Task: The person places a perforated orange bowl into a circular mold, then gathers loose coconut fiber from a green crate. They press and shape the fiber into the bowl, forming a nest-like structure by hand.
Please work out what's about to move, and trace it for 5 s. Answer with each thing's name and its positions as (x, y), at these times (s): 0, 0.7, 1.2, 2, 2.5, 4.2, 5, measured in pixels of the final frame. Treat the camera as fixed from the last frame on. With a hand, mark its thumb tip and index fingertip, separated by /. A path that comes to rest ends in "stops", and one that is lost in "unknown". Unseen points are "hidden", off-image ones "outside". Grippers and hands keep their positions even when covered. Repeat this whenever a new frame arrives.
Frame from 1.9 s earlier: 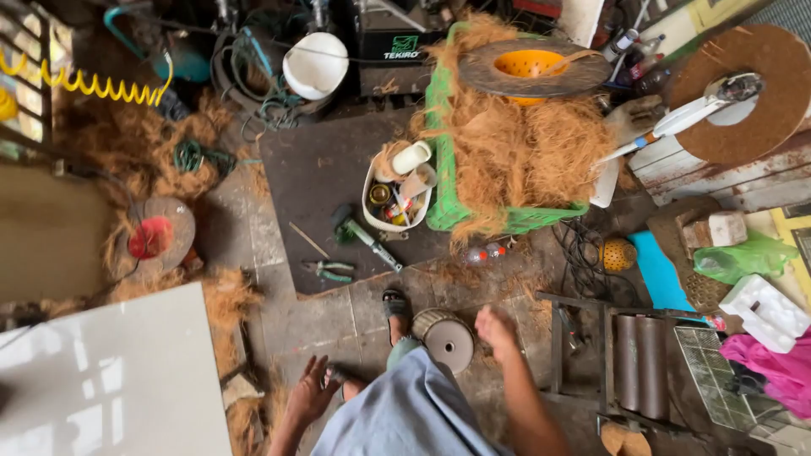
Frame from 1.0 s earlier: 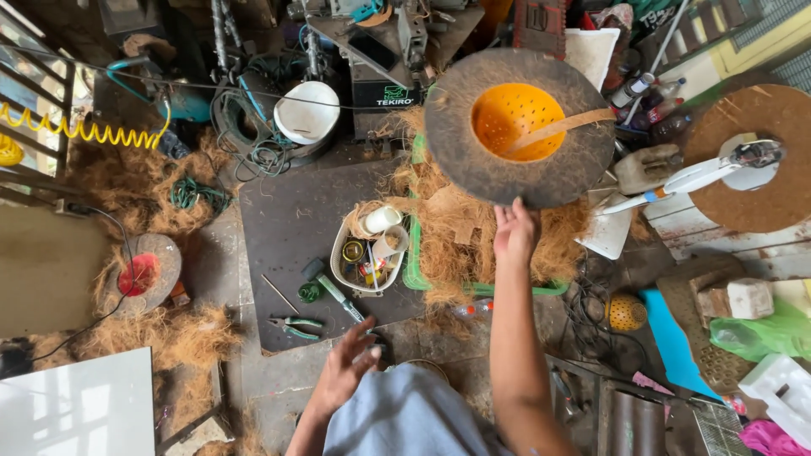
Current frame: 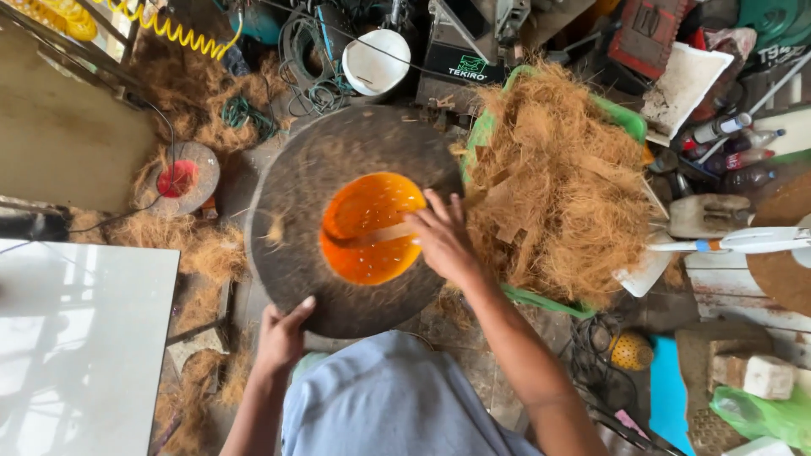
dark circular mold with perforated orange bowl: (365, 224) (141, 315) (108, 376) (54, 405) (41, 419) stops
long brown fiber strip: (393, 232) (419, 83) (302, 175) (322, 204) stops
left hand: (312, 299)/(308, 320) (157, 407)/(151, 394) (166, 452)/(167, 442) (125, 441)/(129, 430) outside outside (51, 383)/(59, 345)
right hand: (431, 237)/(405, 216) (419, 111)/(417, 103) (321, 174)/(319, 156) (143, 364)/(158, 376) outside/(35, 451) outside (68, 364)/(94, 309)

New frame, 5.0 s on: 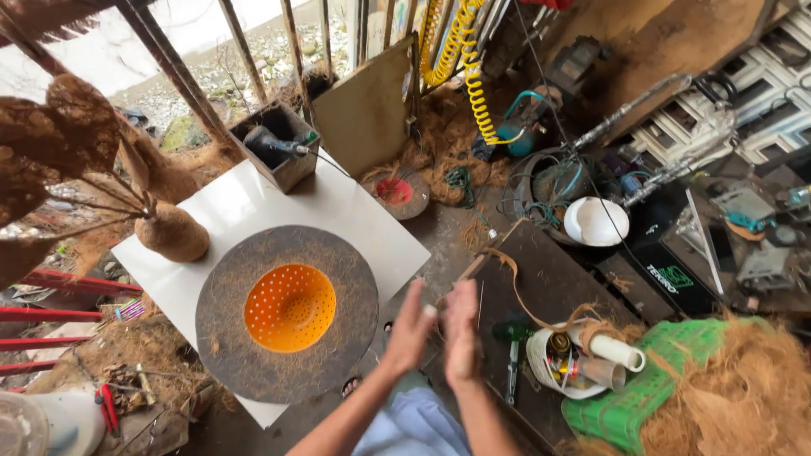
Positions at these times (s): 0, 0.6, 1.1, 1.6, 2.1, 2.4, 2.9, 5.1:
matted coconut fiber scraps: hidden hidden hidden hidden (711, 422) (711, 422) (723, 421) (609, 253)
left hand: (428, 311)/(420, 283) (436, 265)/(430, 240) (507, 364)/(534, 333) (494, 394)/(500, 353) outside/(618, 420) outside/(726, 455) (740, 442)/(727, 398) (613, 278)/(606, 265)
right hand: (466, 311)/(472, 281) (491, 229)/(462, 227) (540, 301)/(518, 285) outside outside outside outside outside

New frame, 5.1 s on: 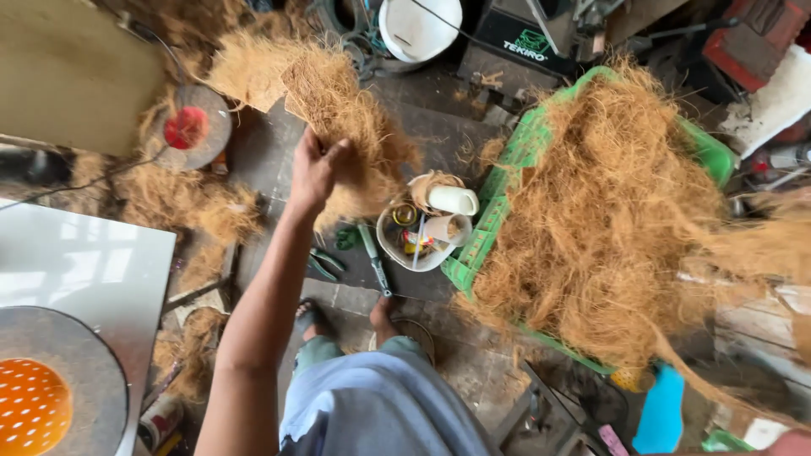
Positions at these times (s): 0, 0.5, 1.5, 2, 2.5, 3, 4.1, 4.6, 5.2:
matted coconut fiber scraps: (327, 114) (401, 275) outside outside hidden hidden hidden hidden hidden
large fluffy coconut fiber bundle: hidden hidden hidden hidden hidden hidden (615, 125) (743, 145) (702, 149)
left hand: (338, 153)/(329, 136) (384, 326)/(393, 277) outside outside outside (484, 417)/(507, 381) (570, 327)/(578, 280) (559, 291)/(566, 252) (627, 199)/(619, 176)
right hand: outside (352, 388)/(336, 375) outside outside outside outside (624, 166)/(626, 162) outside outside

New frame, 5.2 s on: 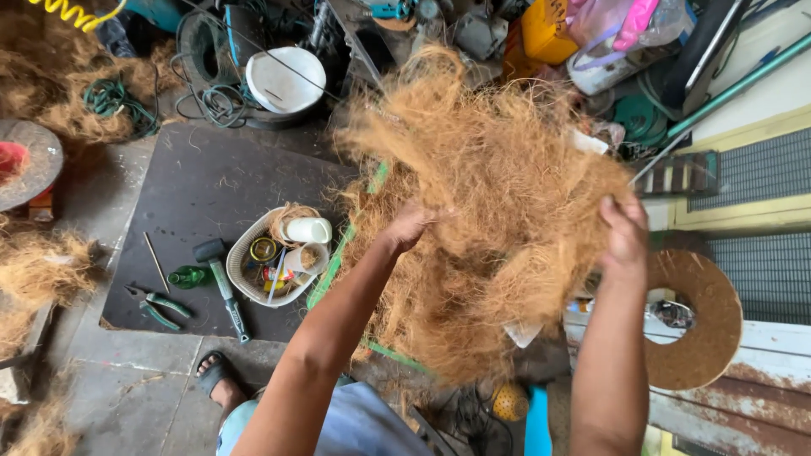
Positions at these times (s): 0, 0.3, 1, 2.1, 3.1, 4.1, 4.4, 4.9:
large fluffy coconut fiber bundle: (494, 177) (461, 181) (380, 199) (366, 216) outside outside outside outside
left hand: (449, 217)/(447, 203) (410, 200)/(402, 199) (375, 239)/(367, 239) (344, 278)/(342, 279) outside outside outside outside
right hand: (603, 200)/(613, 175) (555, 205)/(566, 199) (412, 227)/(412, 217) (389, 254)/(381, 228) (387, 298)/(386, 279) outside outside outside

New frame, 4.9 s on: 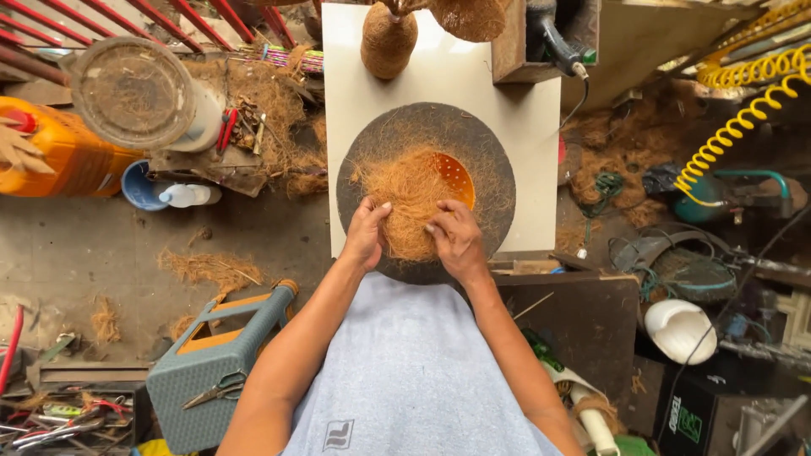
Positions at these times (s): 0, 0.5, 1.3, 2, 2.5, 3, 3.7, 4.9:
large fluffy coconut fiber bundle: (405, 199) (386, 199) (351, 155) (424, 145) (304, 134) (323, 174) (369, 155) (322, 112)
small coconut fiber tuft: hidden hidden (425, 207) (563, 278) (419, 196) (421, 200) hidden (423, 193)
left hand: (386, 203)/(385, 191) (345, 184)/(344, 177) (308, 137)/(315, 122) (375, 124)/(374, 110) (234, 147)/(220, 111) (248, 180)/(235, 138) (302, 143)/(304, 115) (308, 136)/(297, 127)
right hand: (430, 223)/(432, 222) (564, 256)/(561, 252) (440, 226)/(444, 228) (584, 287)/(585, 278) (438, 200)/(439, 192) (434, 204)/(446, 183) (420, 180)/(415, 156) (506, 216)/(509, 210)

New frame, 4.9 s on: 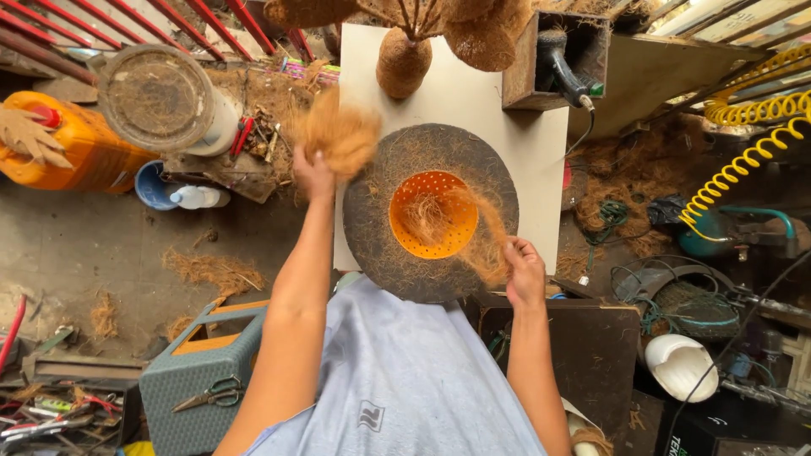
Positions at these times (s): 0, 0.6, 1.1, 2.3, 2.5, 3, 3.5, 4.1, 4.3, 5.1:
large fluffy coconut fiber bundle: (337, 133) (373, 143) stops
thin wisp of coconut fiber: (483, 238) (480, 224) (451, 211) (460, 215) (453, 232) (458, 226) (462, 196) (449, 204) (447, 203) (452, 200)
left hand: (321, 155)/(311, 145) (362, 195)/(358, 187) (441, 219)/(435, 208) (443, 225)/(436, 217) (450, 212)/(444, 202) (435, 213)/(436, 209) (468, 232)/(467, 220) (431, 201)/(417, 204) (441, 206)/(435, 207) (402, 177)/(402, 174)
right hand: (509, 243)/(512, 238) (487, 235)/(490, 230) (458, 230)/(462, 229) (486, 230)/(493, 218) (466, 248)/(469, 230) (492, 201)/(492, 200) (483, 201)/(485, 195) (441, 208)/(448, 202) (438, 219)/(439, 215) (471, 218)/(473, 204)

